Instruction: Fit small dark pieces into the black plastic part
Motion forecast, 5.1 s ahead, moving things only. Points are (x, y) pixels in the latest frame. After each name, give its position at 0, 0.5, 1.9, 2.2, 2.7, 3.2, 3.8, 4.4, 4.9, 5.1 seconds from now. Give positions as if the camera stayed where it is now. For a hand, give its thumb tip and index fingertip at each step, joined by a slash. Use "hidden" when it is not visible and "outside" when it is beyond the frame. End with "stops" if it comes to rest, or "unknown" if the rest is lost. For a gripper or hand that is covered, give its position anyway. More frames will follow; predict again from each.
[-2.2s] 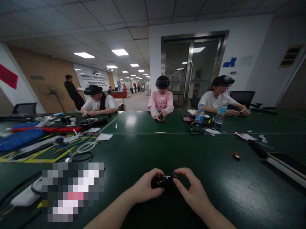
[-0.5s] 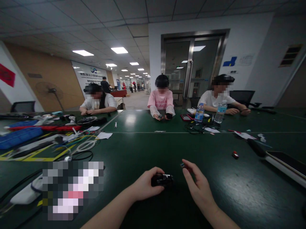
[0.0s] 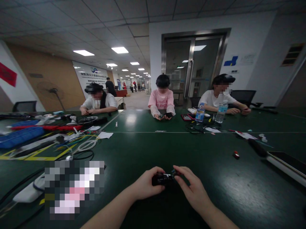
left hand: (163, 190)/(165, 176) (163, 190)/(166, 177) (161, 188)/(168, 184) (161, 188)/(169, 186) (161, 189)/(170, 185) (161, 188)/(166, 183) (160, 189)/(166, 175) stops
right hand: (177, 176)/(172, 167) (171, 187)/(164, 179) (172, 189)/(169, 186) (173, 189)/(170, 183) (173, 189)/(170, 181) stops

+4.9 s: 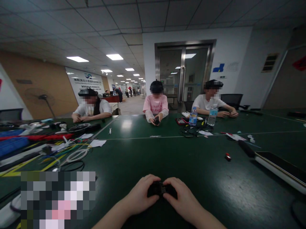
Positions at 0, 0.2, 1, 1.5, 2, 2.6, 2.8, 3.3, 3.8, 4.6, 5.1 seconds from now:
small dark piece: hidden hidden hidden hidden hidden hidden hidden hidden hidden (174, 174) (190, 165)
right hand: (166, 195)/(163, 187) (166, 195)/(163, 188) (167, 195)/(163, 187) (166, 196)/(161, 189) (167, 196)/(162, 190) (167, 195)/(163, 189) (167, 195)/(163, 189) (169, 196)/(164, 190) (168, 196)/(164, 189) (175, 178)/(173, 173) (192, 167)/(190, 162)

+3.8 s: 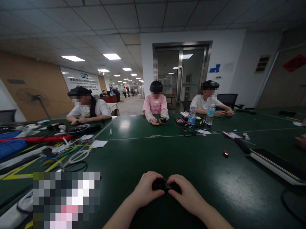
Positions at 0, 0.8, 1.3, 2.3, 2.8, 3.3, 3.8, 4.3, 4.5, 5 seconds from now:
small dark piece: hidden (177, 171) (192, 162) (192, 163) (182, 169) (174, 176) hidden hidden hidden hidden
right hand: (171, 192)/(167, 186) (178, 175)/(176, 170) (194, 164)/(192, 159) (194, 164)/(192, 159) (184, 173)/(183, 166) (176, 180)/(175, 172) (171, 191)/(168, 183) (171, 194)/(165, 180) (173, 191)/(168, 177) (174, 188)/(169, 178)

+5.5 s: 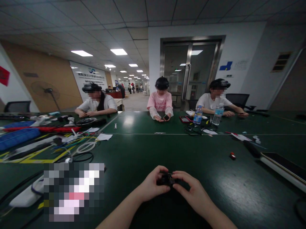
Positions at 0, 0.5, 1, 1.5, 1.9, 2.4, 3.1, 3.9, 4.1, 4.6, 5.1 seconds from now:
black plastic part: (165, 180) (165, 179) (165, 179) (165, 179) (165, 179) (165, 179) (165, 179) (167, 176) (167, 175) (167, 174) (166, 177)
left hand: (170, 192)/(169, 173) (169, 190)/(168, 173) (170, 190)/(169, 173) (170, 189)/(169, 173) (170, 190)/(168, 173) (170, 189)/(169, 174) (170, 190)/(169, 173) (169, 185)/(167, 172) (169, 185)/(168, 171) (170, 183)/(168, 170) (170, 187)/(168, 168)
right hand: (174, 185)/(170, 178) (175, 186)/(170, 179) (175, 185)/(171, 179) (175, 186)/(171, 179) (175, 186)/(171, 180) (175, 186)/(171, 180) (175, 186)/(171, 180) (177, 185)/(172, 172) (177, 184)/(173, 170) (178, 182)/(174, 170) (175, 186)/(171, 180)

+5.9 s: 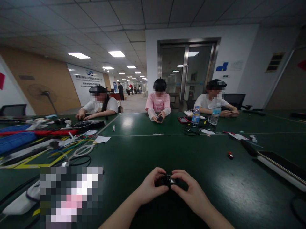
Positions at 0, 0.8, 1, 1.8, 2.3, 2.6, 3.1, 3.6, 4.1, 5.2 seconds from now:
small dark piece: hidden (185, 167) (190, 163) (200, 161) (199, 162) (200, 162) (199, 162) (191, 166) (179, 172) hidden
left hand: (168, 191)/(167, 175) (167, 189)/(167, 174) (167, 190)/(167, 173) (166, 190)/(167, 174) (163, 192)/(164, 176) (161, 191)/(164, 175) (163, 192)/(165, 176) (164, 194)/(166, 177) (165, 193)/(166, 177) (164, 191)/(165, 175)
right hand: (173, 185)/(171, 180) (185, 172)/(184, 164) (189, 169)/(188, 161) (204, 161)/(201, 157) (201, 163)/(199, 160) (202, 163)/(199, 158) (202, 163)/(198, 159) (193, 167)/(191, 161) (180, 177)/(180, 168) (173, 192)/(167, 181)

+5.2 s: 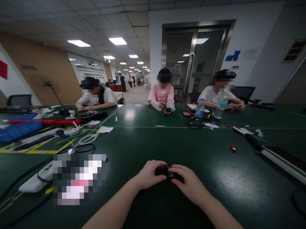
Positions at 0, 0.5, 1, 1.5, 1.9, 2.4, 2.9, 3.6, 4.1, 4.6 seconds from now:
black plastic part: (164, 172) (167, 168) (167, 167) (166, 169) (166, 168) (166, 170) (166, 169) (168, 166) stops
left hand: (165, 179)/(167, 165) (168, 177)/(168, 159) (169, 175)/(168, 164) (169, 177)/(169, 165) (169, 176)/(168, 165) (169, 179)/(169, 167) (169, 179)/(169, 162) (169, 174)/(170, 163) (168, 172)/(169, 162) (167, 172)/(166, 158)
right hand: (174, 180)/(168, 170) (176, 174)/(172, 167) (175, 176)/(171, 169) (175, 174)/(171, 167) (176, 175)/(170, 167) (174, 175)/(169, 170) (174, 176)/(169, 169) (175, 175)/(172, 160) stops

